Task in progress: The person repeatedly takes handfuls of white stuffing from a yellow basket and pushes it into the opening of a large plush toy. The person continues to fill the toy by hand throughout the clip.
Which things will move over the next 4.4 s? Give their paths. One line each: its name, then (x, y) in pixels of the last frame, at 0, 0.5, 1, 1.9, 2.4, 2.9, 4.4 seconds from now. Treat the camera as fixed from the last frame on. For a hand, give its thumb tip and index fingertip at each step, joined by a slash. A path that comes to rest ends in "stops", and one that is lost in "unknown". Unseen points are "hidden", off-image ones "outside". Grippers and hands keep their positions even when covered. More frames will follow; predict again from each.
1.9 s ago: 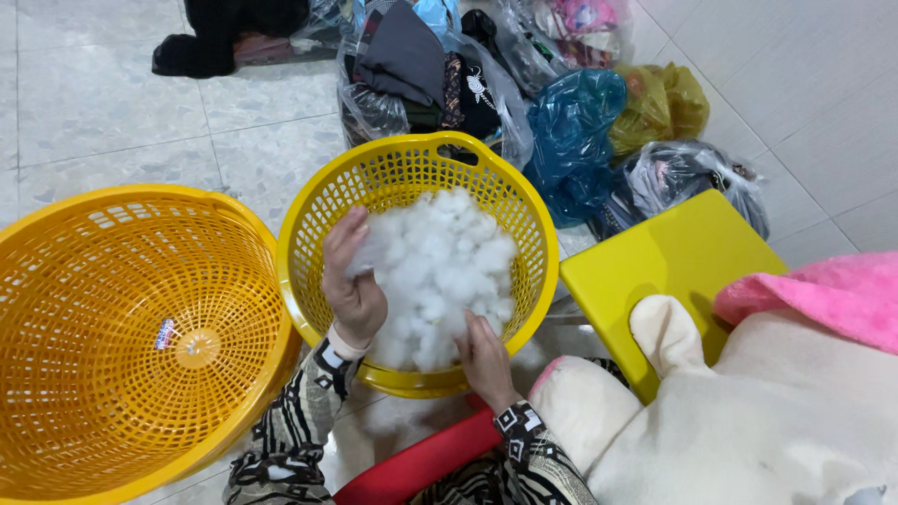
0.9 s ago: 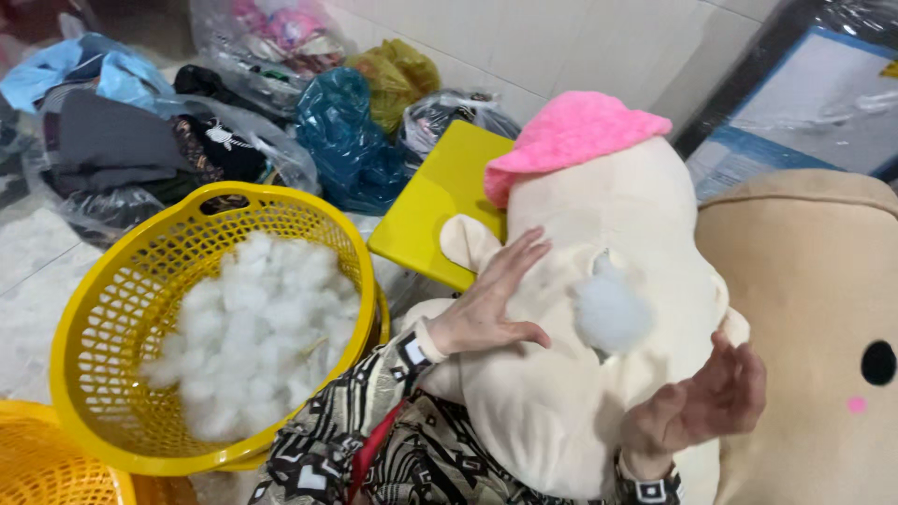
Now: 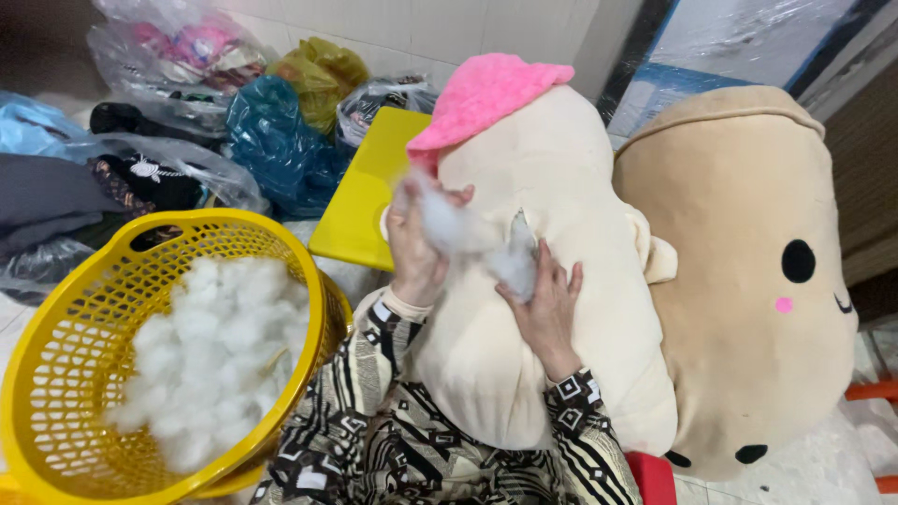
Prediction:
clump of white stuffing: (446, 222) (313, 293) (211, 361) (240, 378) (218, 390) (250, 376) hidden
left hand: (410, 186)/(433, 187) (277, 304)/(310, 283) (173, 357)/(207, 372) (223, 371)/(244, 381) (185, 391)/(213, 390) (213, 380)/(239, 358) (515, 303)/(511, 207)
right hand: (498, 288)/(544, 240) (309, 315)/(307, 265) (309, 251)/(302, 246) (214, 365)/(201, 363) (257, 326)/(247, 321) (251, 371)/(227, 356) (639, 297)/(665, 262)

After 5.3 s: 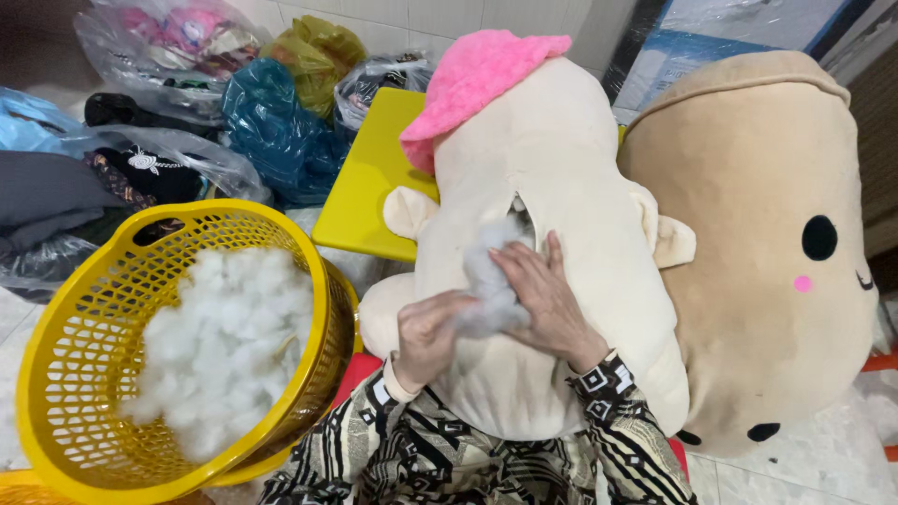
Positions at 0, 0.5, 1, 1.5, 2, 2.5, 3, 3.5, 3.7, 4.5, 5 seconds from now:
clump of white stuffing: (490, 285) (502, 265) (450, 237) (220, 327) (224, 378) (184, 390) (226, 369) (225, 380) (244, 363) (253, 361) (263, 345)
left hand: (470, 310)/(486, 302) (490, 272)/(494, 245) (409, 234)/(406, 203) (181, 327)/(177, 313) (176, 369)/(204, 363) (117, 390)/(144, 393) (177, 377)/(172, 373) (120, 363)/(155, 337) outside (212, 355)/(203, 333) outside
right hand: (493, 323)/(497, 252) (484, 290)/(529, 211) (494, 279)/(511, 219) (305, 413)/(296, 356) (213, 377)/(198, 370) (195, 323)/(187, 305) (232, 363)/(215, 329) (244, 367)/(213, 367) (234, 361)/(220, 357) (248, 369)/(233, 347) (240, 354)/(236, 327)

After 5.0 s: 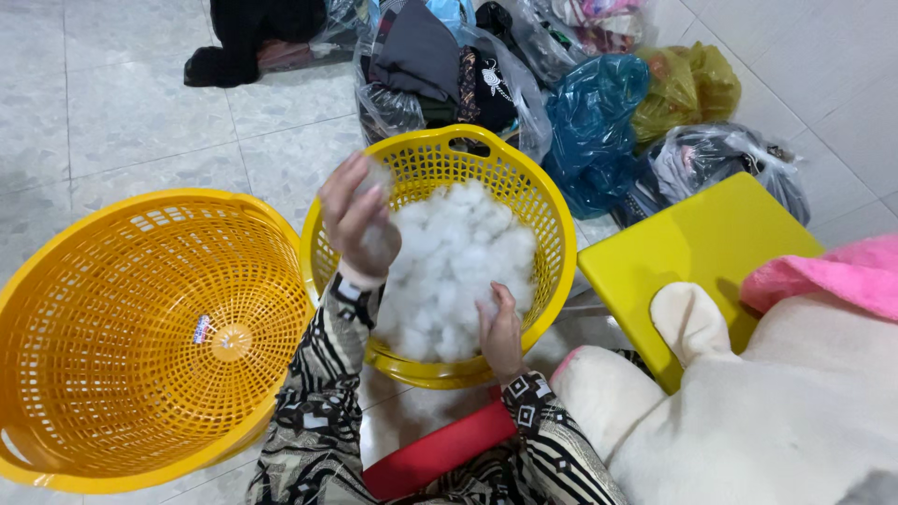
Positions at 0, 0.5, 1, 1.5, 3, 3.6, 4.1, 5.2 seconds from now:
clump of white stuffing: (485, 304) (490, 301) (470, 318) (446, 327) (501, 301) (464, 300) (444, 318) (476, 324)
left hand: (380, 200)/(375, 186) (459, 252)/(446, 215) (459, 317)/(469, 305) (451, 325)/(447, 311) (390, 258)/(380, 223) (472, 313)/(475, 299) (445, 327)/(444, 319) (377, 270)/(377, 241)
right hand: (478, 304)/(496, 284) (482, 302)/(502, 282) (481, 304)/(482, 304) (579, 280)/(603, 269) (497, 306)/(502, 287) (482, 309)/(479, 298) (583, 270)/(602, 256) (470, 328)/(477, 320)

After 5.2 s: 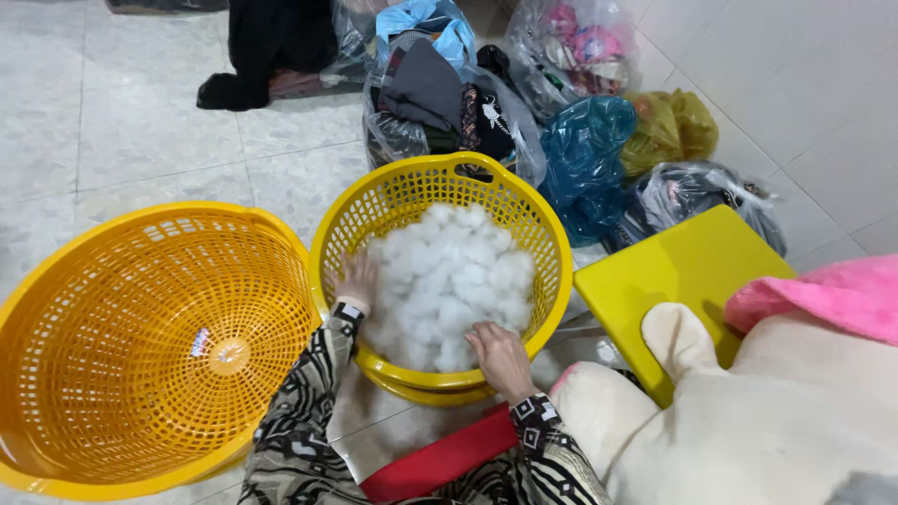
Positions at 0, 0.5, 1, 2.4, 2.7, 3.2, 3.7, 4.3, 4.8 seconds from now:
clump of white stuffing: (864, 491) (864, 491) (864, 491) (767, 462) outside (691, 456) (482, 312) (461, 318) (425, 298)
left hand: (376, 281)/(377, 254) (452, 302)/(452, 253) outside/(850, 424) outside outside (685, 471)/(690, 462) (496, 346)/(502, 336) (461, 329)/(470, 314) (437, 309)/(436, 292)
right hand: (466, 337)/(472, 330) (474, 339)/(478, 326) outside outside outside outside/(792, 481) (581, 398)/(622, 348) (469, 307)/(474, 301) (571, 260)/(573, 260)

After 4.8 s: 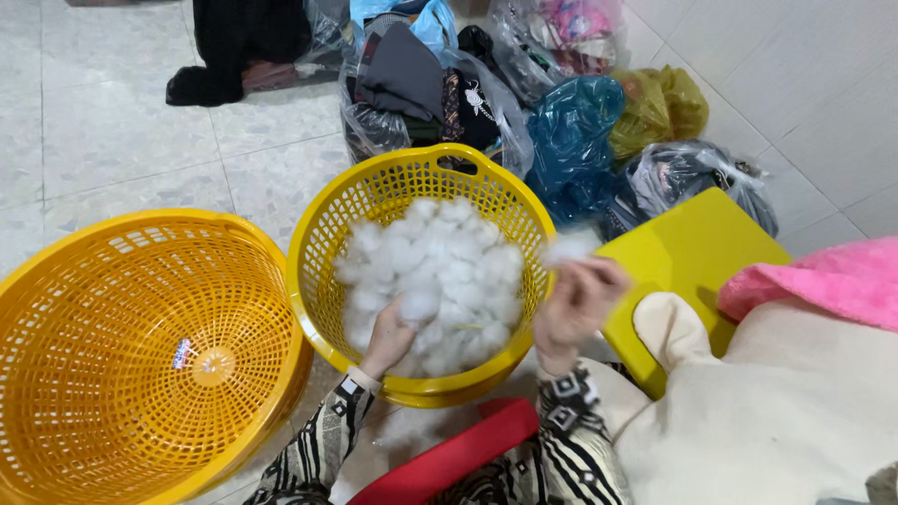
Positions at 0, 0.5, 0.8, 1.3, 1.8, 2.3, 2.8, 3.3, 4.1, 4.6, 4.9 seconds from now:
clump of white stuffing: (418, 302) (446, 309) (449, 317) (493, 308) (485, 305) (468, 304) (446, 308) (453, 288) (500, 307) (499, 307) (482, 304)
left hand: (430, 316)/(428, 297) (445, 311)/(439, 286) (433, 299)/(451, 291) (379, 281)/(381, 241) (473, 331)/(455, 270) (459, 327)/(457, 283) (453, 325)/(448, 311) (441, 304)/(441, 289) (375, 280)/(383, 259) (426, 287)/(413, 251) (489, 341)/(482, 277)
right hand: (565, 264)/(567, 264) (438, 337)/(456, 286) (449, 333)/(450, 316) (487, 311)/(493, 300) (486, 312)/(481, 310) (466, 321)/(484, 285) (638, 275)/(647, 279) (463, 315)/(471, 271) (498, 317)/(499, 299) (486, 310)/(495, 295) (491, 311)/(475, 299)

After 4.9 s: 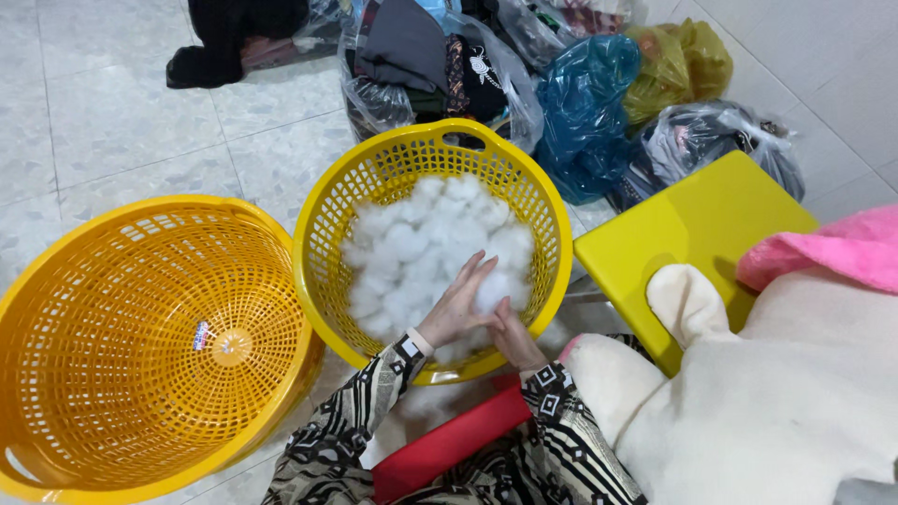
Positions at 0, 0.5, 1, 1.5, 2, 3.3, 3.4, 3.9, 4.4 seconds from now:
clump of white stuffing: (492, 290) (482, 306) (445, 303) (464, 293) (472, 302) (436, 298) (429, 289) (457, 283) (473, 304)
left hand: (501, 329)/(493, 263) (474, 321)/(464, 317) (454, 313)/(448, 301) (445, 283)/(460, 266) (397, 194)/(379, 175) (450, 303)/(445, 288) (441, 297)/(438, 286) (445, 279)/(465, 269) (375, 186)/(362, 175)
right hand: (503, 297)/(486, 284) (500, 286)/(497, 279) (495, 283)/(488, 249) (466, 308)/(461, 285) (464, 308)/(467, 293) (541, 263)/(560, 236) (510, 290)/(506, 251) (451, 300)/(457, 285) (473, 308)/(482, 287)

